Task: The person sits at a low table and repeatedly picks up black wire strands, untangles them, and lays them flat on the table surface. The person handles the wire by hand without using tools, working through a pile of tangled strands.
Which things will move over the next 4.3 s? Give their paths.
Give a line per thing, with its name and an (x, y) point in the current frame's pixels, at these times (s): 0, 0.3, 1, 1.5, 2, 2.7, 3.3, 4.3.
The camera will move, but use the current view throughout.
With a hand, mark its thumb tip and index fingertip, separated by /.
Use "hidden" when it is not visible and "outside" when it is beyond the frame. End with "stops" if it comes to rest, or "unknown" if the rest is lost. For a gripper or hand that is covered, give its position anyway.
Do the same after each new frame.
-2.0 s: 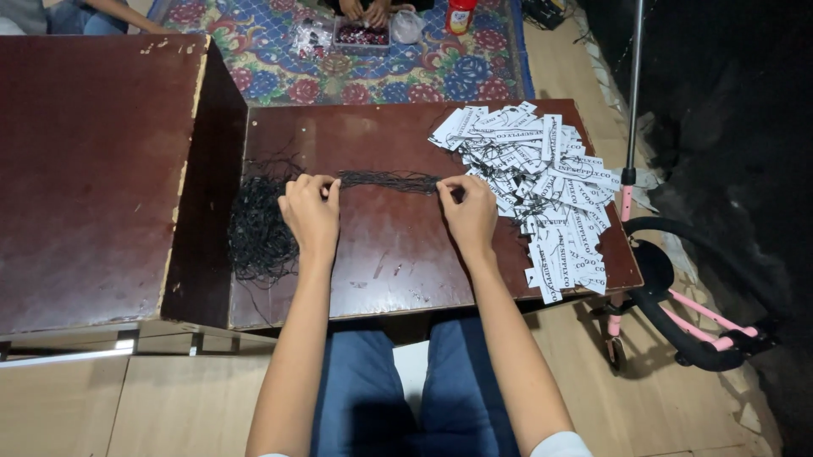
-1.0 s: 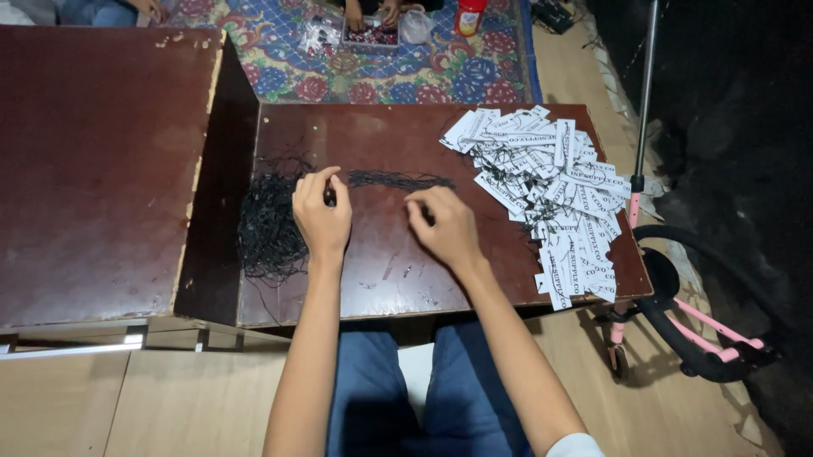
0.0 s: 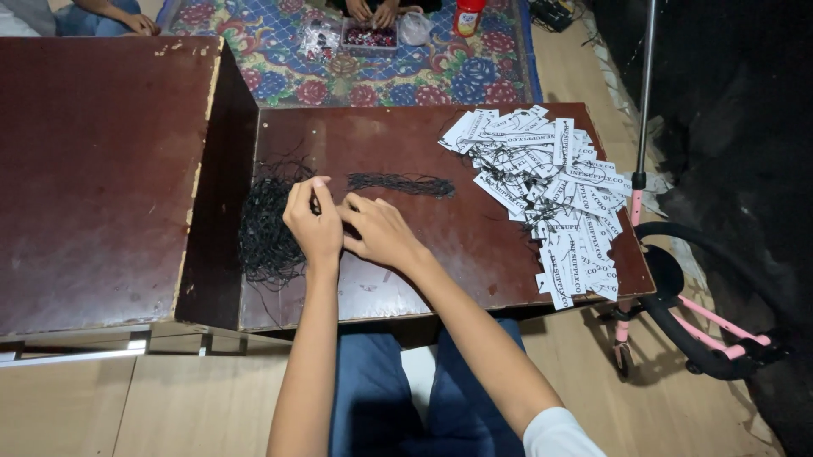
single black wire strand: hidden hidden (342, 201) (354, 192) (368, 188) (407, 185) (400, 180) hidden
left hand: (316, 179)/(329, 180) (316, 179)/(332, 184) (329, 181)/(340, 193) (347, 186)/(352, 206) (364, 188)/(361, 193) (369, 191)/(367, 193) (347, 180)/(346, 183) (353, 194)/(350, 182)
right hand: (336, 239)/(339, 223) (338, 236)/(338, 228) (347, 217)/(337, 207) (357, 193)/(359, 183) (374, 187)/(378, 181) (448, 184)/(444, 179) (453, 181)/(451, 177) (441, 195)/(440, 177)

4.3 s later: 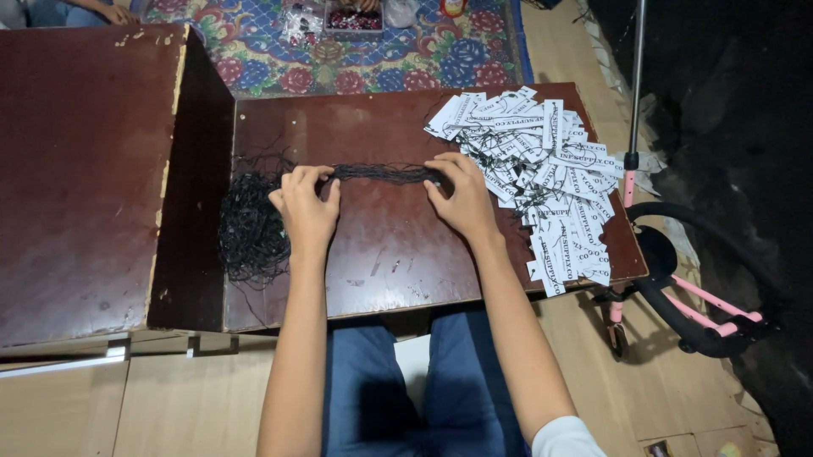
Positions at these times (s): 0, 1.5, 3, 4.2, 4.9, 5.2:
left hand: (336, 186)/(333, 174) (371, 200)/(382, 182) (358, 193)/(365, 172) (331, 177)/(334, 190) (334, 176)/(331, 198) (339, 177)/(329, 196)
right hand: (427, 185)/(426, 166) (384, 198)/(391, 181) (386, 196)/(391, 174) (335, 208)/(330, 191) (348, 193)/(342, 183) (352, 201)/(346, 185)

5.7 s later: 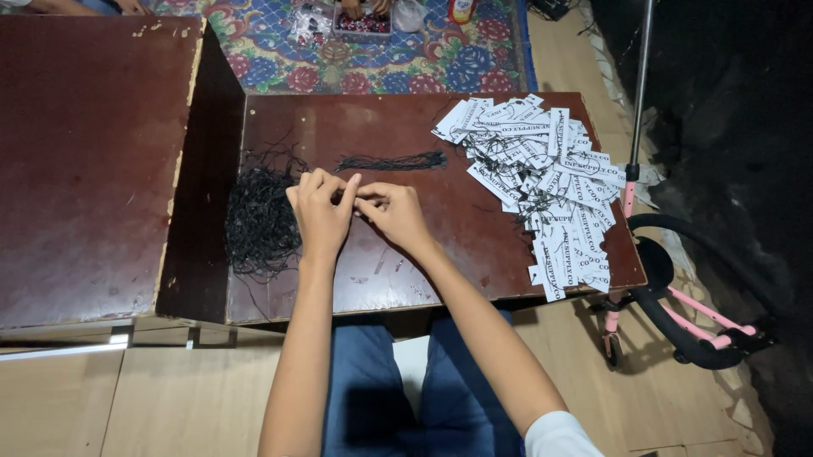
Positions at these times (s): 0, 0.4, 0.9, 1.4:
single black wire strand: (356, 192) (352, 186) (375, 189) (385, 192)
left hand: (360, 178)/(346, 195) (344, 173)/(333, 192) (372, 194)/(382, 185) (382, 196)/(383, 192)
right hand: (354, 200)/(352, 187) (361, 188)/(359, 178) (377, 194)/(375, 187) (391, 194)/(390, 191)

